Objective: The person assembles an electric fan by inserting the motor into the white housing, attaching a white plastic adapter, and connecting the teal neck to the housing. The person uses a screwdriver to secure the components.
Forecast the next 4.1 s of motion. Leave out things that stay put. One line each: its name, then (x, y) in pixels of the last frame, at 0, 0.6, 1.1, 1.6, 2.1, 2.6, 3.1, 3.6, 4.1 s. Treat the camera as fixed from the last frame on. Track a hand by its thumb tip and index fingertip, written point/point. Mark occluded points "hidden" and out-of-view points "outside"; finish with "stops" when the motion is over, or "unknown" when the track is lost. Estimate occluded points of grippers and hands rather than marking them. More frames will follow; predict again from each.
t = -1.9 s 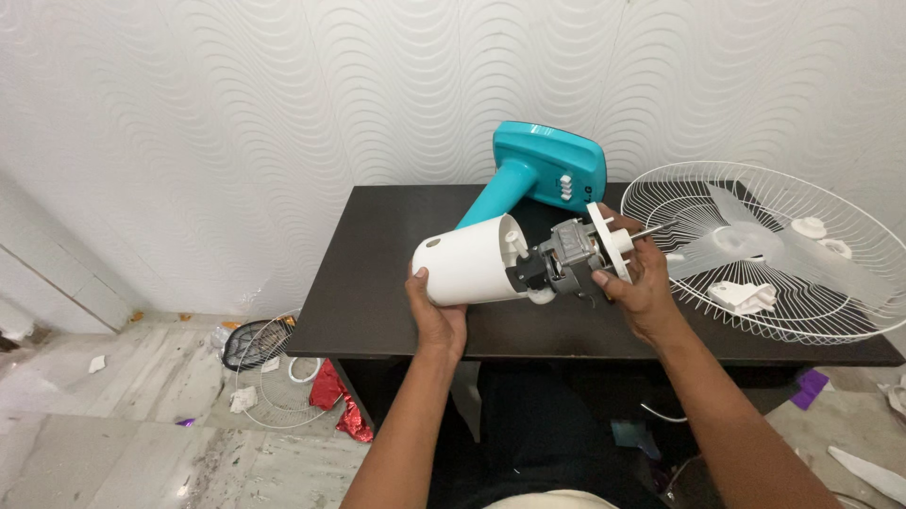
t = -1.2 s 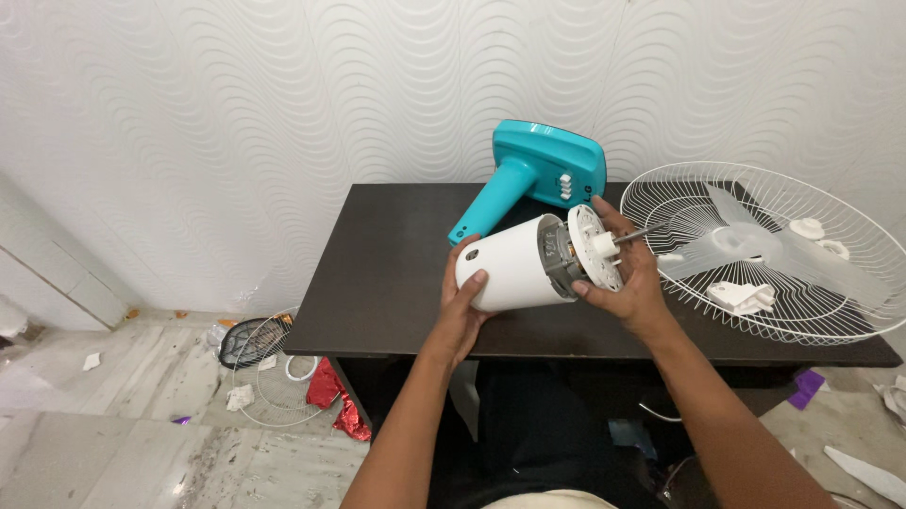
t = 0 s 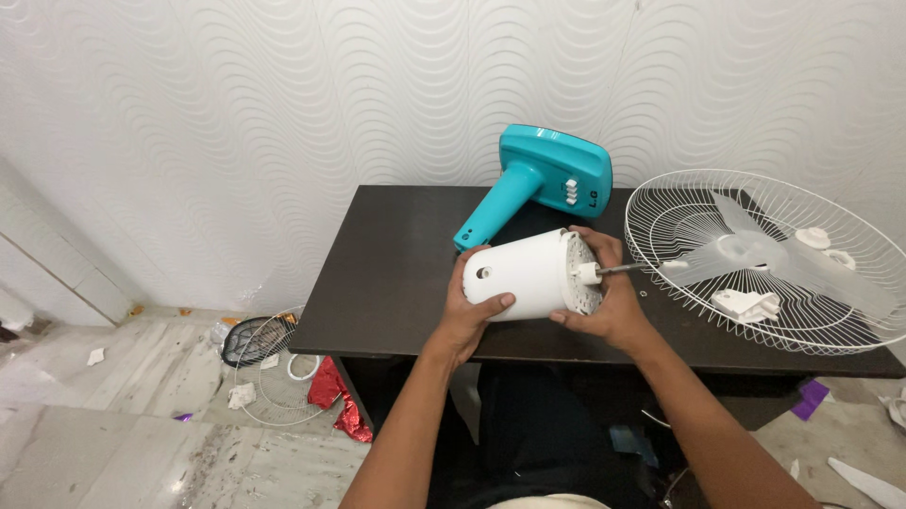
fan motor with white vented cover and shaft: (580, 271) (598, 268) (579, 265) (567, 259) (554, 261) (556, 252) (539, 254) (535, 255) (542, 253)
left hand: (516, 297)/(491, 249) (536, 317)/(520, 257) (540, 334)/(521, 255) (540, 334)/(514, 251) (538, 331)/(512, 248) (539, 327)/(510, 246) (534, 327)/(507, 247) stops
right hand: (550, 315)/(573, 229) (583, 314)/(589, 229) (561, 315)/(565, 233) (553, 313)/(550, 234) (540, 318)/(539, 219) (542, 306)/(535, 222) (524, 305)/(522, 220) (536, 316)/(508, 229) (538, 311)/(513, 239)

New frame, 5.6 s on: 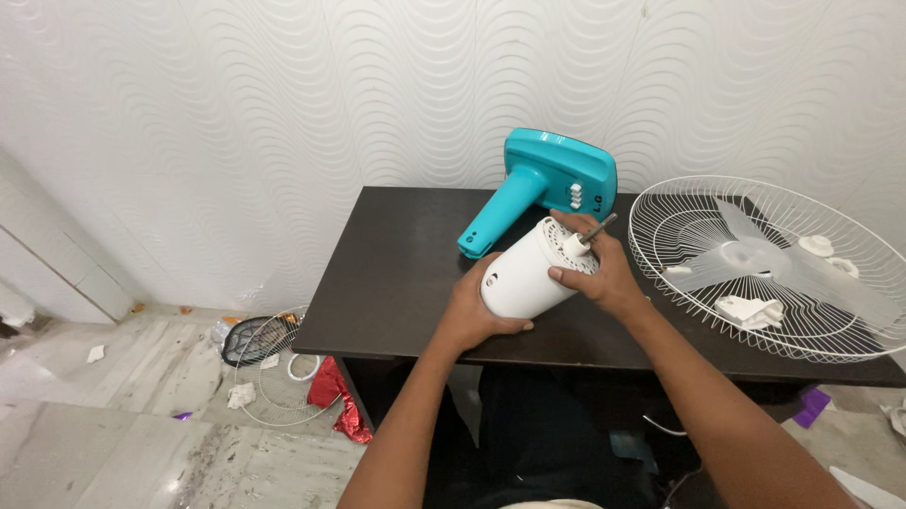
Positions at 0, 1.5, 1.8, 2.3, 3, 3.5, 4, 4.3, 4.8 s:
white cylindrical motor housing: (527, 276) (509, 270) (512, 275) (520, 274) (524, 286) (522, 284) (515, 283) (499, 267) (480, 258)
fan motor with white vented cover and shaft: (571, 247) (560, 259) (566, 262) (573, 265) (580, 285) (580, 288) (571, 285) (551, 257) (504, 222)
left hand: (532, 328)/(509, 257) (491, 275)/(467, 252) (511, 292)/(473, 247) (523, 320)/(488, 252) (523, 332)/(483, 257) (523, 325)/(485, 260) (517, 326)/(479, 251) (502, 307)/(466, 246) (432, 251)/(478, 269)
right hand: (553, 276)/(553, 214) (555, 248)/(549, 240) (560, 257)/(550, 239) (556, 269)/(557, 237) (615, 255)/(561, 256) (621, 251)/(564, 248) (602, 248)/(558, 253) (609, 255)/(557, 252) (517, 303)/(530, 243)

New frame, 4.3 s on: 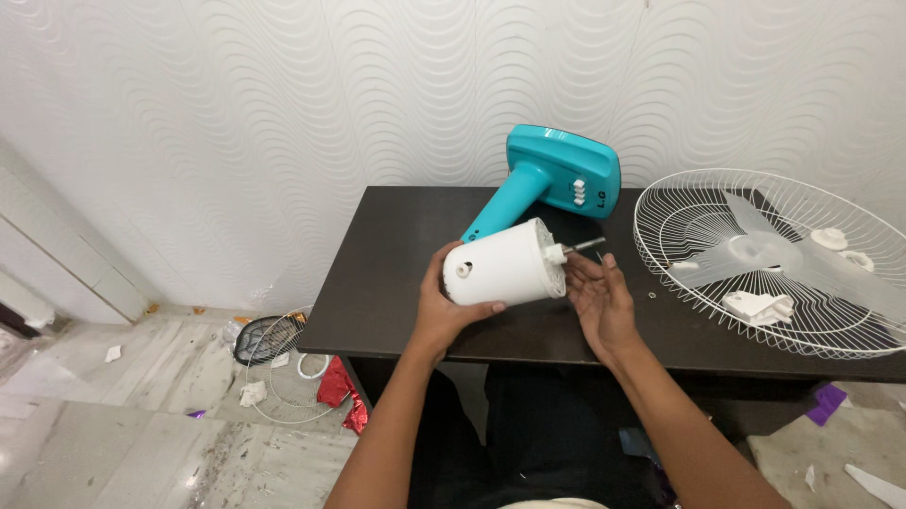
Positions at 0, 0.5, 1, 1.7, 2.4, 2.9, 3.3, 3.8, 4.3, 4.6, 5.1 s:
white cylindrical motor housing: (500, 266) (481, 257) (482, 257) (490, 264) (483, 258) (485, 272) (495, 281) (487, 286) (453, 289) (511, 278) (528, 275)
fan motor with white vented cover and shaft: (552, 256) (505, 221) (504, 217) (518, 225) (496, 214) (533, 268) (543, 289) (533, 296) (502, 296) (563, 279) (577, 277)
left hand: (503, 306)/(467, 245) (432, 251)/(480, 268) (439, 249)/(496, 283) (444, 252)/(497, 279) (478, 281)/(466, 258) (487, 320)/(469, 249) (477, 284)/(469, 261) (460, 274)/(446, 274) (425, 274)/(410, 275) (508, 275)/(481, 280) (527, 286)/(494, 284)
right hand: (611, 253)/(558, 250) (518, 302)/(529, 242) (508, 261)/(522, 214) (530, 238)/(534, 214) (551, 235)/(533, 223) (536, 282)/(534, 253) (526, 308)/(539, 255) (521, 315)/(537, 255) (518, 316)/(517, 278) (579, 273)/(573, 268) (604, 278)/(600, 261)

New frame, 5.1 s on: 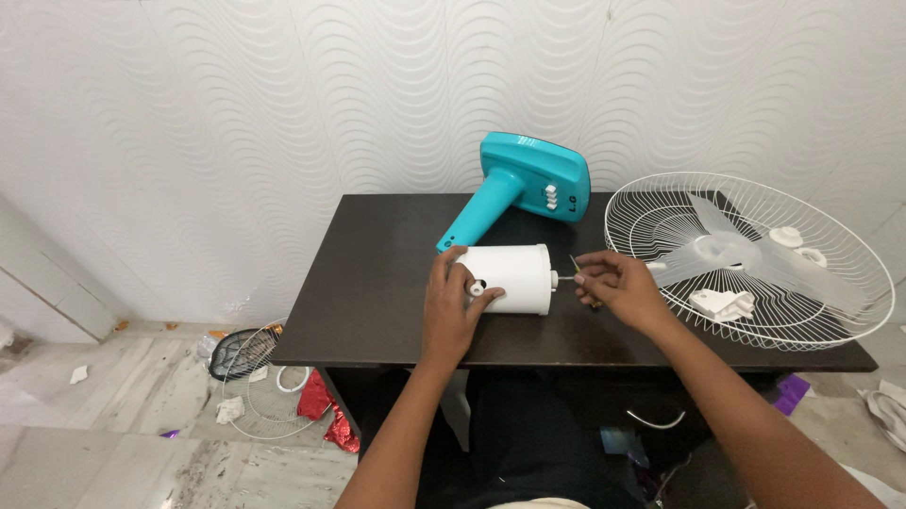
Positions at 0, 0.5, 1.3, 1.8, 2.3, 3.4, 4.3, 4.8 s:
white cylindrical motor housing: (504, 279) (510, 276) (510, 276) (510, 276) (504, 275) (467, 282) stops
fan motor with white vented cover and shaft: (552, 279) (553, 277) (553, 277) (553, 277) (549, 277) (503, 272) stops
white plastic adapter: (722, 304) (722, 304) (714, 302) (635, 258) (607, 276) (585, 262) (571, 257) (573, 258)
left hand: (504, 289)/(472, 288) (512, 301)/(473, 256) (519, 324)/(512, 263) (516, 324)/(513, 261) (494, 292)/(488, 245) (423, 254)/(442, 255) stops
right hand: (579, 279)/(575, 262) (717, 259)/(714, 246) (718, 302)/(716, 273) (645, 264)/(651, 240) (627, 277)/(621, 265) (607, 276)/(598, 262) (586, 264)/(581, 244) (588, 255)/(582, 238)

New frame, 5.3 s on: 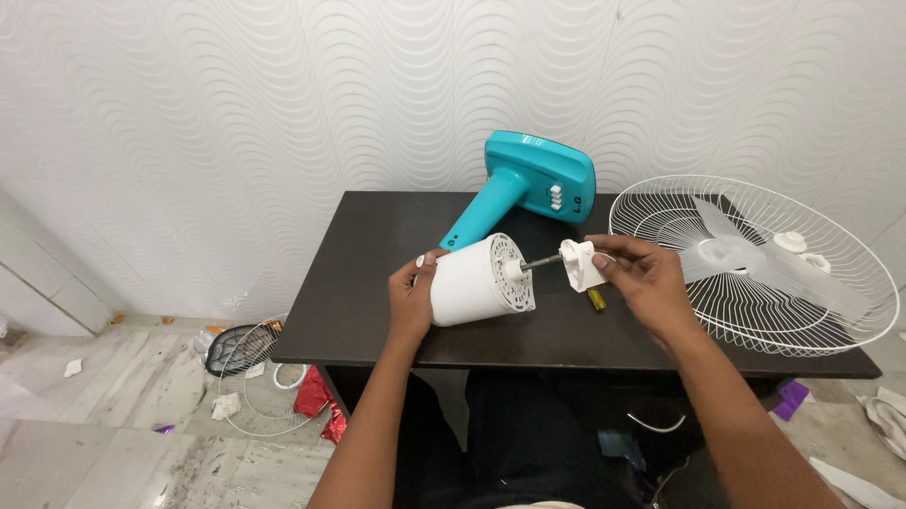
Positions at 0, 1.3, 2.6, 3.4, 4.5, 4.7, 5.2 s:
white cylindrical motor housing: (473, 281) (478, 285) (469, 286) (472, 285) (455, 295) (451, 289) (446, 286)
fan motor with white vented cover and shaft: (511, 271) (520, 282) (509, 277) (513, 275) (491, 277) (484, 266) (473, 259)
white plastic adapter: (582, 264) (570, 291) (552, 267) (550, 253) (538, 257) (532, 248) (521, 235)
left hand: (433, 252)/(450, 256) (440, 255)/(454, 256) (434, 252)/(453, 261) (436, 255)/(452, 263) (410, 264)/(432, 273) (403, 262)/(427, 271) (395, 264)/(421, 270)
right hand: (594, 260)/(587, 242) (579, 303)/(573, 245) (559, 279)/(550, 256) (557, 268)/(568, 236) (548, 268)/(556, 218) (547, 273)/(559, 225) (560, 299)/(563, 270)

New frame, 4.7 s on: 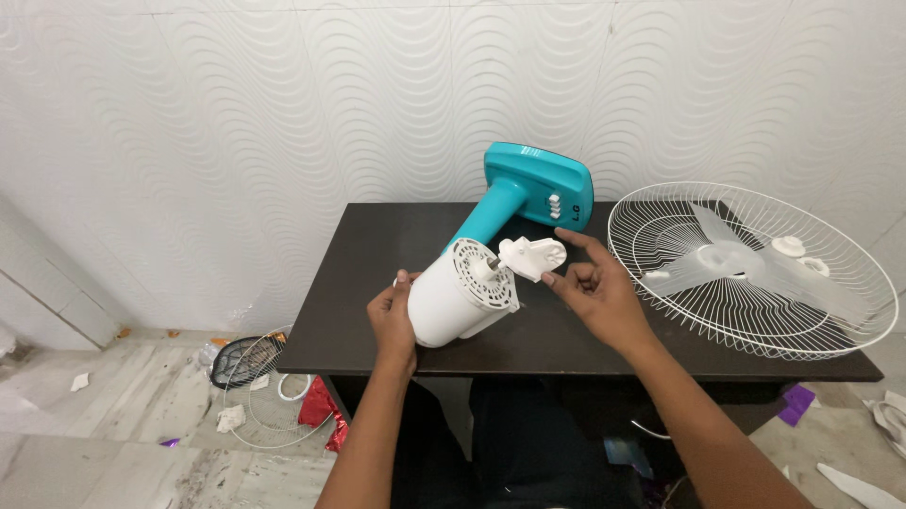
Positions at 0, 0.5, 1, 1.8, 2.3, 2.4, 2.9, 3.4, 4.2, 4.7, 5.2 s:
white cylindrical motor housing: (452, 297) (447, 294) (428, 287) (402, 297) (407, 302) (404, 298) (394, 295) (396, 293) (397, 295) (397, 296) (403, 300)
fan motor with white vented cover and shaft: (484, 274) (473, 267) (440, 251) (432, 273) (442, 282) (437, 277) (419, 267) (421, 265) (423, 267) (422, 268) (433, 275)
white plastic adapter: (531, 256) (520, 243) (473, 215) (471, 247) (487, 226) (504, 211) (498, 289) (496, 292) (497, 287) (493, 288) (480, 286)
left hand: (404, 271)/(428, 280) (396, 273)/(422, 279) (369, 275)/(400, 274) (351, 277)/(375, 282) (361, 276)/(384, 282) (356, 276)/(381, 282) (344, 273)/(371, 278) (344, 273)/(369, 277) (346, 275)/(371, 280) (344, 274)/(371, 280) (352, 276)/(378, 282)
right hand: (546, 281)/(557, 233) (560, 306)/(563, 276) (542, 247)/(539, 222) (487, 246)/(494, 207) (485, 230)/(484, 193) (503, 215)/(508, 173) (512, 296)/(514, 280) (508, 297)/(510, 280) (508, 282)/(507, 269) (504, 284)/(503, 275) (482, 291)/(487, 276)

